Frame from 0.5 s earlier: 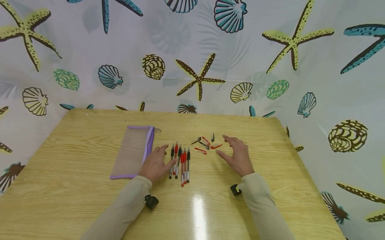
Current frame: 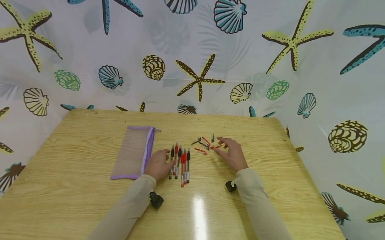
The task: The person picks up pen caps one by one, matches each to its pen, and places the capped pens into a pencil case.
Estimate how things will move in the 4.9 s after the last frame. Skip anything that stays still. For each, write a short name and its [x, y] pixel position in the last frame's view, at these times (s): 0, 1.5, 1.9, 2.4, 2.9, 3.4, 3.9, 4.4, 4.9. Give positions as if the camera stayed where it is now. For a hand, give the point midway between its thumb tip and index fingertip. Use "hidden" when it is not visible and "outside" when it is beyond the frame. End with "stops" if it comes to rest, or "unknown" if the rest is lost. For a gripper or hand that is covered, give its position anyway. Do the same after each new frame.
black-clip pen cap: [205, 145] [205, 145] [203, 145] [203, 145] [203, 145] [202, 145] [201, 143] [195, 140] [188, 137]
right hand: [216, 142] [207, 144] [206, 144] [205, 145] [204, 145] [203, 146] [203, 145] [197, 140] [191, 137]

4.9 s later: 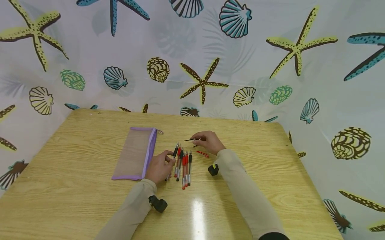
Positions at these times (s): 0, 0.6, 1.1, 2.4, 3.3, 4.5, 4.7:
black-clip pen cap: [190, 139] [184, 139] [181, 141] [179, 143] stops
right hand: [193, 139] [188, 136] [185, 137] [183, 136] stops

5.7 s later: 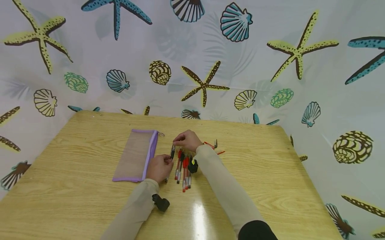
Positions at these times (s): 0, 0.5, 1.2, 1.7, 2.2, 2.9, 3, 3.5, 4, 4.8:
right hand: [176, 142] [174, 143] [174, 144] [175, 143] [179, 139] [193, 133] [196, 133] [205, 135] [210, 137] [210, 143]

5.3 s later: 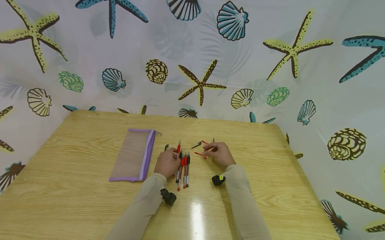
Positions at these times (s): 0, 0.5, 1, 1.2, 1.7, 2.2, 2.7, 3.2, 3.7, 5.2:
red-clip pen cap: [201, 155] [201, 155] [201, 155] [201, 155] [200, 153] [200, 150] [197, 143] [193, 141] [188, 141] [184, 143]
right hand: [204, 149] [202, 153] [201, 155] [201, 156] [201, 155] [201, 150] [200, 145] [198, 139] [195, 137] [188, 136]

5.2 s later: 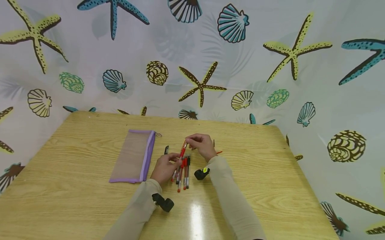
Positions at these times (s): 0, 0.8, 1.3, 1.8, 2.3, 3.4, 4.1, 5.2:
red gel pen: [179, 162] [179, 163] [179, 164] [178, 164] [177, 164] [173, 165] [169, 166] [169, 167]
red-clip pen cap: [185, 144] [184, 148] [184, 148] [183, 148] [182, 148] [176, 149] [171, 151] [169, 152]
left hand: [184, 156] [184, 157] [184, 158] [183, 157] [182, 157] [178, 156] [174, 158] [172, 159]
right hand: [188, 138] [187, 140] [186, 140] [185, 140] [185, 140] [179, 141] [174, 145] [173, 146]

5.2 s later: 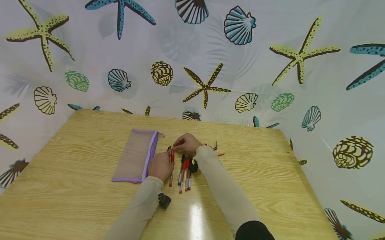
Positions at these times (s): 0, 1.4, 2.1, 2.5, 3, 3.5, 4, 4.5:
left hand: [174, 160] [184, 159] [184, 161] [184, 165] [185, 163] [184, 164] [185, 156] [187, 153]
right hand: [176, 147] [199, 136] [219, 135] [222, 136] [223, 137] [222, 138] [218, 140] [217, 141]

